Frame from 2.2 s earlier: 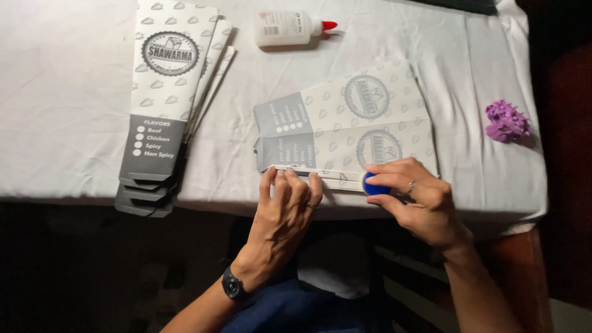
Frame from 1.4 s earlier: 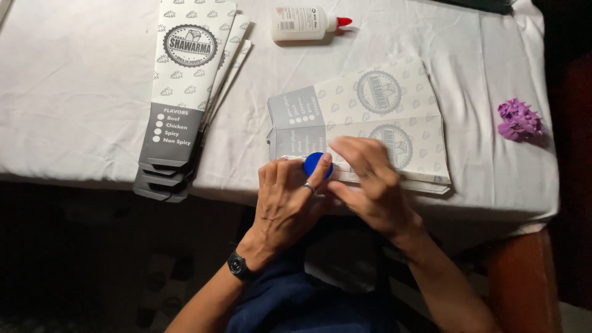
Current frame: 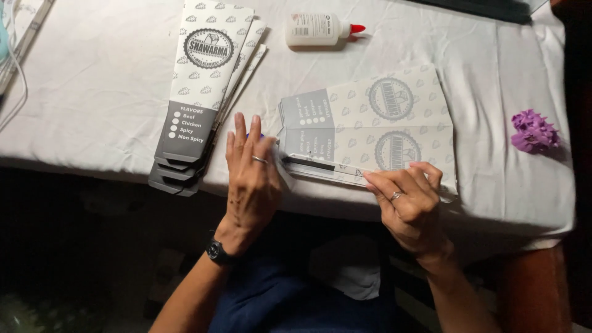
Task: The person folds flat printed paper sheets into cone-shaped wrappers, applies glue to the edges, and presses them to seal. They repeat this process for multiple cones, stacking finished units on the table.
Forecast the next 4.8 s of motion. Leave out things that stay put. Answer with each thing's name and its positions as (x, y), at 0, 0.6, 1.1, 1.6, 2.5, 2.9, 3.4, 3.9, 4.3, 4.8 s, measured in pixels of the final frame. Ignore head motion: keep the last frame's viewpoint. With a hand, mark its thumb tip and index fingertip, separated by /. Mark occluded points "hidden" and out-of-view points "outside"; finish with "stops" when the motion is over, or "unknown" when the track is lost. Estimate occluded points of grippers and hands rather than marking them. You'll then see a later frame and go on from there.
left hand: (272, 148)/(270, 139) (335, 182)/(334, 180) (336, 182)/(334, 178) (339, 190)/(339, 180) (340, 191)/(344, 175) (336, 166)/(334, 148) (355, 174)/(336, 145) (354, 176)/(334, 146) (345, 166)/(335, 153) (312, 130)/(314, 137)
right hand: (367, 182)/(366, 174) (365, 170)/(369, 173) (369, 166)/(371, 169) (367, 173)/(364, 173) (361, 152)/(356, 155) (353, 157)/(359, 158) (368, 67)/(367, 72) (359, 128)/(369, 133) (343, 150)/(350, 151) (357, 154)/(361, 154)

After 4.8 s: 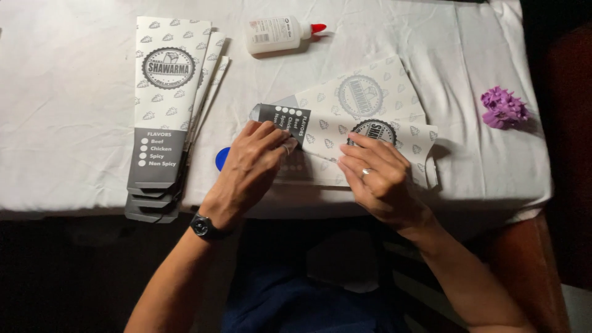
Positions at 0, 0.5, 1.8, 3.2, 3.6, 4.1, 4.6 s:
small jar with blue lid: (224, 159) (224, 159) (224, 159) (224, 159) (226, 156) (281, 128) (400, 124)
left hand: (287, 142)/(291, 148) (288, 145)/(291, 153) (301, 155)/(303, 162) (348, 192)/(346, 158) (344, 198)/(342, 188) (335, 190)/(351, 170) (324, 179)/(341, 156)
right hand: (336, 160)/(340, 160) (396, 172)/(396, 171) (407, 176)/(408, 178) (356, 167)/(361, 168) (236, 172)/(231, 167) (280, 137)/(275, 123) (391, 139)/(390, 123)

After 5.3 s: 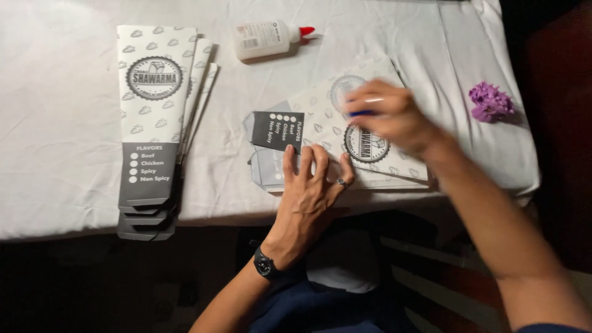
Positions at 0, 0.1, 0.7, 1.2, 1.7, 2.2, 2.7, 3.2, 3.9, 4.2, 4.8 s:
small jar with blue lid: (363, 111) (424, 115) (461, 123) (452, 123) (311, 120) (395, 121) (292, 120) (431, 133) (467, 139) stops
printed shawarma paper wrapper: (340, 139) (340, 138) (348, 136) (340, 137) (338, 142) (341, 144) (339, 143) (342, 148) (252, 80) (154, 112) (164, 106)
left hand: (327, 189)/(346, 158) (325, 191)/(346, 157) (343, 203)/(348, 155) (351, 212)/(354, 163) (355, 210)/(363, 181) (355, 212)/(372, 169) (350, 203)/(371, 168) (351, 188)/(372, 172) (211, 61)/(245, 64) (199, 123)/(155, 121) (193, 144)/(126, 106)
right hand: (347, 125)/(347, 114) (406, 124)/(407, 112) (411, 177)/(410, 177) (435, 129)/(447, 120) (306, 137)/(303, 124) (381, 135)/(376, 121) (287, 134)/(280, 126) (415, 137)/(415, 123) (456, 141)/(462, 132) (457, 139)/(461, 130) (434, 153)/(442, 139)

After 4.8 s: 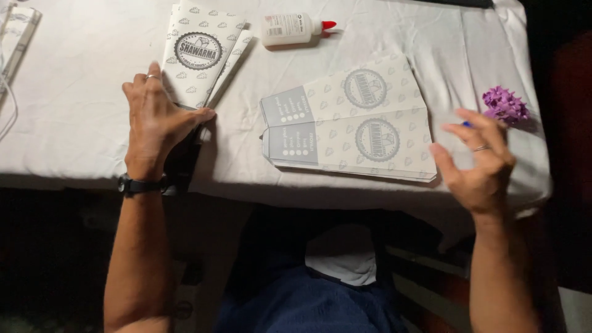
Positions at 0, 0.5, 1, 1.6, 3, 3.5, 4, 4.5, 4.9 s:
left hand: (213, 114)/(160, 73) (231, 113)/(171, 56) (283, 177)/(264, 122) (286, 170)/(273, 119) (287, 170)/(270, 121) (293, 171)/(276, 136) (289, 170)/(275, 140) (290, 166)/(276, 137) (291, 166)/(276, 142)
right hand: (435, 142)/(444, 129) (372, 168)/(378, 164) (411, 182)/(429, 143) (415, 178)/(432, 156) (417, 175)/(434, 156) (412, 174)/(430, 162) (366, 173)/(370, 159) (348, 167)/(352, 166) (349, 162)/(351, 163)

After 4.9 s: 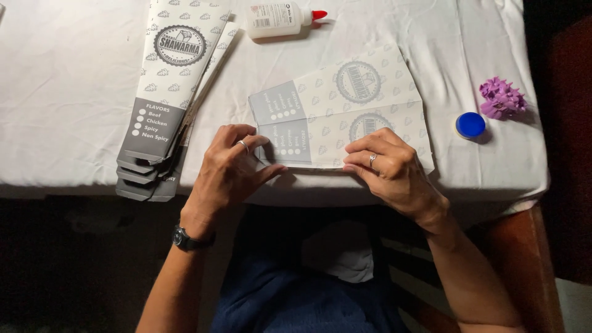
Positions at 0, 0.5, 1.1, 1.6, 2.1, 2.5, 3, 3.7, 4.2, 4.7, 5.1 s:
left hand: (283, 167)/(266, 143) (282, 156)/(266, 144) (271, 149)/(272, 152) (271, 151)/(272, 159) (271, 154)/(272, 158) (271, 156)/(271, 155) (272, 151)/(266, 155) (272, 149)/(266, 153) (268, 148)/(263, 145) (277, 172)/(287, 148) (316, 205)/(319, 157)
right hand: (344, 161)/(346, 162) (340, 166)/(346, 163) (343, 158)/(346, 160) (336, 164)/(342, 164) (317, 167)/(320, 164) (311, 162)/(317, 165) (313, 154)/(319, 160) (314, 154)/(312, 150) (315, 155)/(312, 150) (343, 157)/(349, 156) (347, 155)/(352, 155)

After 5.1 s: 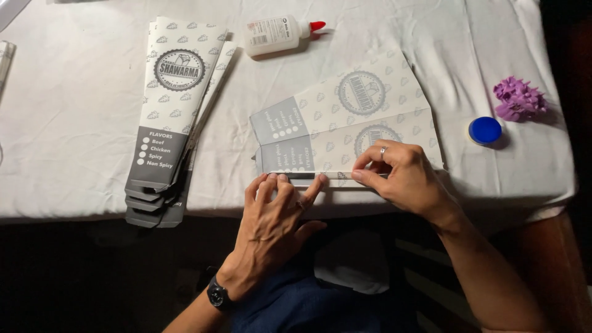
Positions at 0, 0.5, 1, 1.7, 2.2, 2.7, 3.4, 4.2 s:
small jar with blue lid: (485, 130) (485, 130) (485, 130) (485, 130) (485, 130) (452, 146) (371, 185) (406, 182)
left hand: (323, 223)/(321, 177) (315, 227)/(329, 174) (320, 222)/(357, 174) (300, 196)/(357, 173) (288, 192)/(353, 174) (292, 193)/(355, 173) (293, 197)/(355, 172) (301, 202)/(351, 175)
right hand: (351, 172)/(356, 172) (369, 176)/(387, 174) (382, 174)/(387, 170) (409, 173)/(416, 168) (435, 174)/(437, 161) (443, 157)/(451, 136) (371, 194)/(370, 170) (394, 192)/(396, 169)

